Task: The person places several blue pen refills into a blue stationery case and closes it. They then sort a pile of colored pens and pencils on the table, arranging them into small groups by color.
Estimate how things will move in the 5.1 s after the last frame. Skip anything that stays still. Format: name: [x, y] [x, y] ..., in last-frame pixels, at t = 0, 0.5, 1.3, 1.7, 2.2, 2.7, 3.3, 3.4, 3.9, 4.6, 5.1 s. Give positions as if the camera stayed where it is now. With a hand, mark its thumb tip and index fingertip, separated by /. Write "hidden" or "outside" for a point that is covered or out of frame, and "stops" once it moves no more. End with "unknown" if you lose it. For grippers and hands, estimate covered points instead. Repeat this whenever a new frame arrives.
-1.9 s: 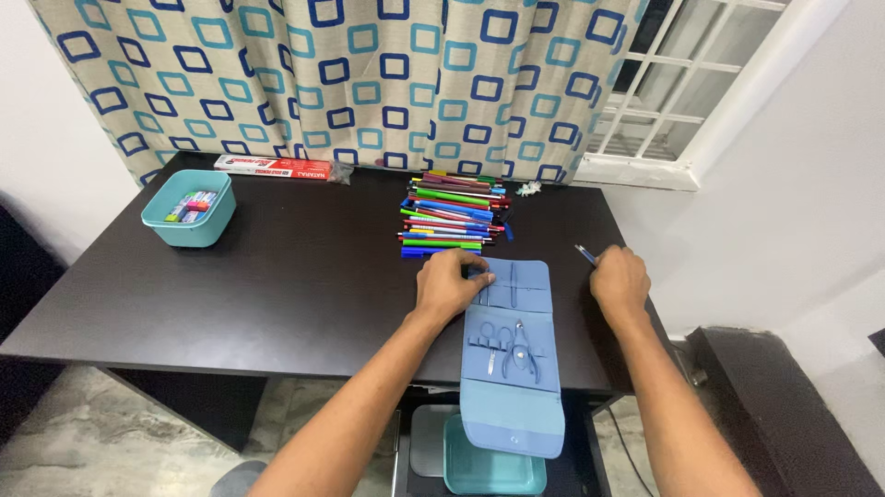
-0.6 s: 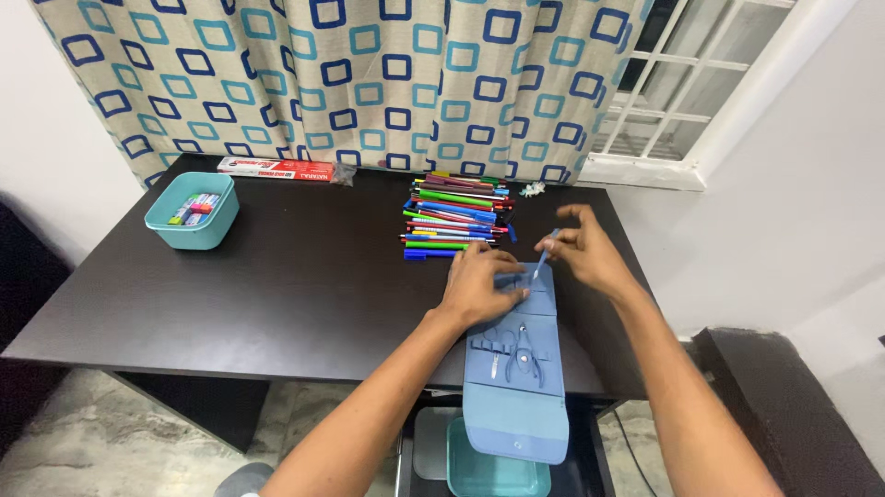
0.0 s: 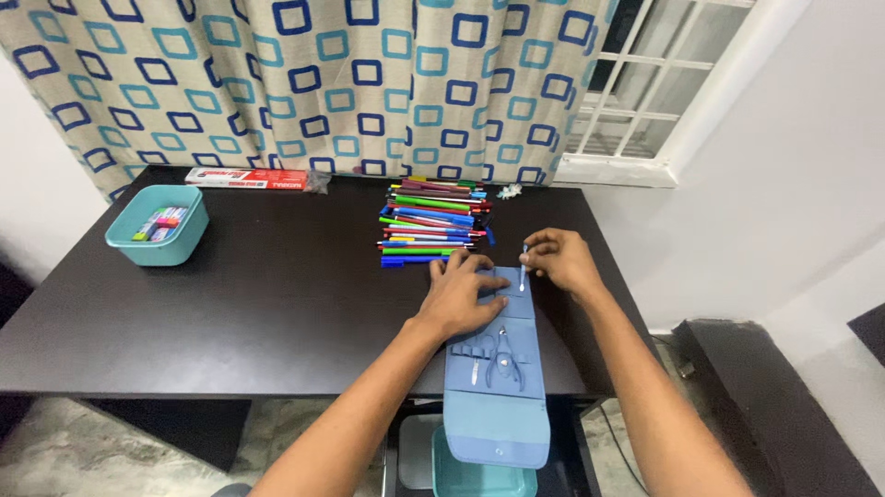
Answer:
slim blue metal-tipped tool: [523, 269] [520, 270] [523, 296] [523, 304] stops
slim blue metal-tipped tool: hidden hidden hidden [574, 272] [574, 272] [602, 270] [585, 247] [549, 264] [514, 269] [511, 278] [511, 279]
left hand: [503, 308]/[505, 290] [504, 309]/[506, 290] [507, 309]/[508, 288] [511, 303]/[510, 282] [504, 296]/[503, 282] [505, 295]/[501, 283] [504, 303]/[505, 287] [503, 303]/[506, 286] [504, 309]/[503, 280] [502, 311]/[500, 274] [502, 310]/[499, 266]
right hand: [524, 257]/[527, 245] [521, 258]/[523, 247] [522, 280]/[525, 274] [575, 268]/[581, 260] [584, 280]/[585, 277] [605, 271]/[633, 257] [605, 251]/[589, 244] [567, 256]/[550, 250] [527, 262]/[511, 267] stops

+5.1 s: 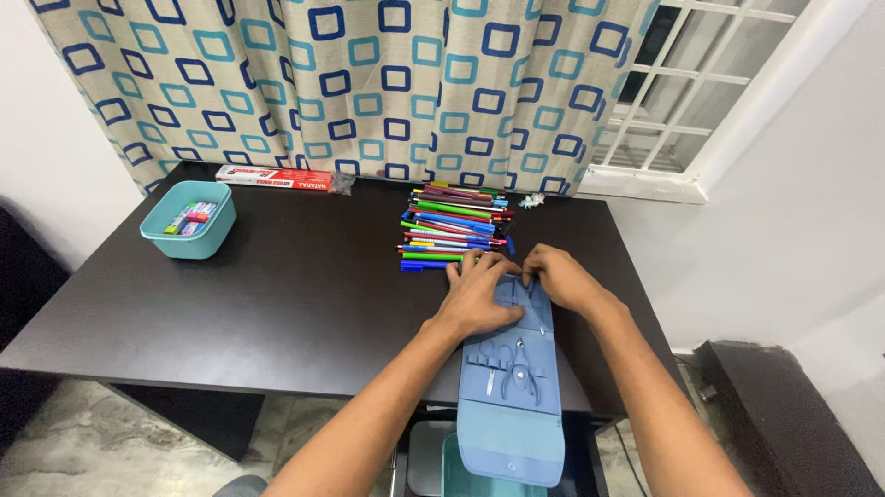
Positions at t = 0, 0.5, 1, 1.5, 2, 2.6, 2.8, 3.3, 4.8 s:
blue folding case: [512, 374] [512, 374] [512, 374] [508, 378] [513, 340] [529, 285] [528, 295] [549, 292] [562, 324]
slim blue metal-tipped tool: [530, 289] [532, 294] [531, 309] [530, 324] hidden hidden hidden hidden hidden
left hand: [519, 319]/[518, 274] [519, 319]/[517, 271] [520, 322]/[521, 270] [469, 303]/[485, 284] [450, 373]/[492, 321] [492, 309]/[463, 281] [498, 308]/[462, 275] [526, 297]/[510, 271] [529, 302]/[533, 286]
right hand: [542, 273]/[530, 281] [541, 281]/[527, 285] [538, 291]/[533, 273] [577, 384]/[548, 346] [552, 375]/[548, 356] [553, 280]/[575, 286] [542, 298]/[570, 277] [556, 305]/[577, 274] [574, 319]/[562, 302]

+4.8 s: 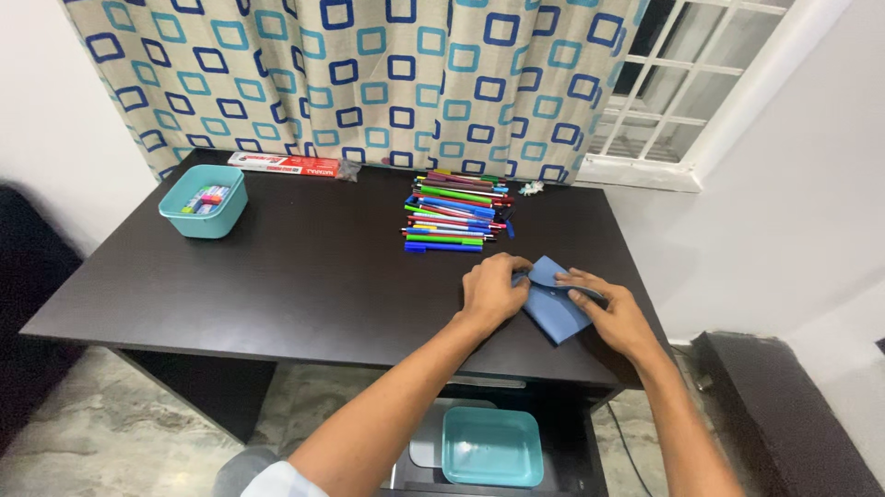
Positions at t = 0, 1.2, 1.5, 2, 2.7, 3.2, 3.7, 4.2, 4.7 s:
blue folding case: [556, 298] [577, 235] [578, 217] [581, 215] stops
teal tub holding small stationery: [205, 202] [205, 202] [205, 202] [205, 202] [205, 202] [205, 202] [205, 202] [205, 202] [187, 189]
left hand: [526, 281]/[529, 266] [572, 258]/[567, 238] [570, 240]/[566, 225] [559, 259]/[570, 251] [399, 253]/[390, 229] [399, 251]/[399, 243] [387, 254]/[381, 238] [243, 234]/[150, 214] [224, 216]/[139, 197]
right hand: [568, 297]/[557, 282] [585, 259]/[589, 236] [584, 239]/[587, 220] [586, 235]/[598, 209] [466, 266]/[475, 242] [457, 256]/[463, 247] [452, 259]/[458, 253] [298, 262]/[292, 233] [256, 228]/[221, 195]

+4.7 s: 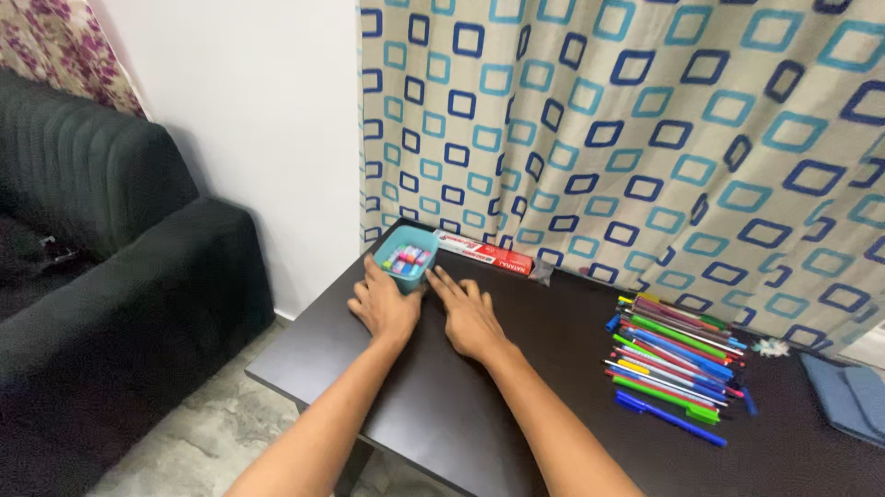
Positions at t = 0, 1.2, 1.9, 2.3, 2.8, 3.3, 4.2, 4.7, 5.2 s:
blue capped pen: [669, 418] [669, 418] [667, 431] outside outside outside stops
green capped pen: [666, 398] [666, 398] [666, 398] [666, 398] [666, 398] [666, 398] [682, 420] [728, 463] outside
left hand: [423, 290]/[364, 256] [463, 328]/[392, 299] [632, 433]/[622, 400] outside/[799, 475] outside outside/[796, 496] [664, 425]/[663, 395] [712, 459]/[706, 443] outside
right hand: [452, 312]/[431, 271] [482, 401]/[469, 378] [730, 481]/[724, 457] outside outside outside [743, 462]/[742, 440] [783, 491]/[782, 481] outside

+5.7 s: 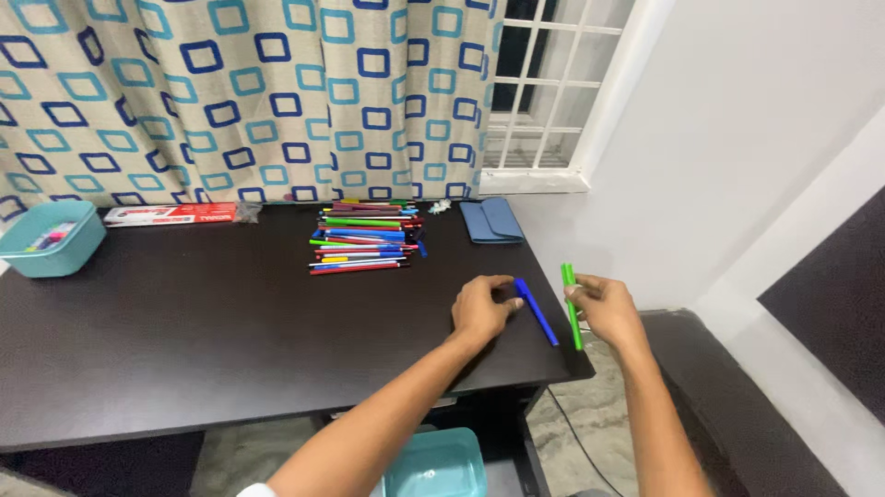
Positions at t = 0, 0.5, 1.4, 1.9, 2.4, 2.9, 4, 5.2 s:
green capped pen: [571, 305] [548, 310] [543, 303] [545, 306] [534, 306] stops
red pencil with black end: [358, 269] [358, 269] [358, 269] [358, 269] [358, 269] [358, 269] [378, 275] [448, 315]
left hand: [520, 301]/[510, 279] [527, 304]/[515, 280] [531, 307]/[517, 286] [529, 308]/[517, 287] [440, 307]/[438, 292] [315, 284]/[312, 275] [332, 263]/[317, 255] [446, 309]/[425, 285]
right hand: [566, 287]/[572, 275] [541, 297]/[548, 290] [541, 293]/[547, 291] [549, 286]/[556, 289] [559, 275]/[567, 278] [401, 296]/[402, 276] [407, 296]/[413, 295] [446, 328]/[451, 318]

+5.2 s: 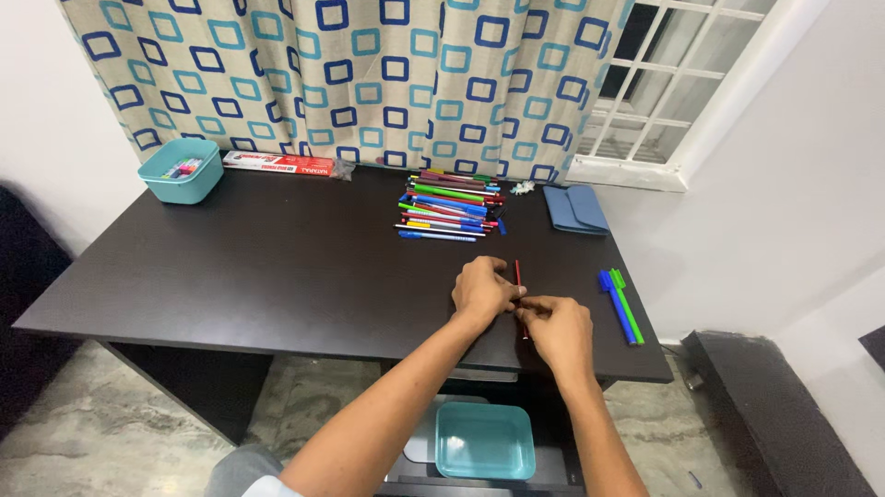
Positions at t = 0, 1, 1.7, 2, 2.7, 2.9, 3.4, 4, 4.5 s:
green capped pen: [628, 305] [628, 305] [628, 305] [628, 305] [686, 284] [698, 289] [657, 297] [642, 299] [647, 302]
left hand: [522, 292]/[501, 266] [521, 291]/[507, 276] [475, 265]/[466, 257] [579, 286]/[574, 265] [615, 307]/[605, 260] [617, 308]/[610, 262] [617, 308]/[608, 269] [621, 309]/[610, 269] [625, 308]/[609, 268]
right hand: [521, 310]/[526, 301] [523, 310]/[525, 303] [613, 303]/[620, 299] [622, 281]/[629, 271] [713, 267]/[702, 249] [718, 300]/[725, 282] [648, 324]/[657, 319] [634, 329]/[641, 329] [629, 324]/[642, 322]

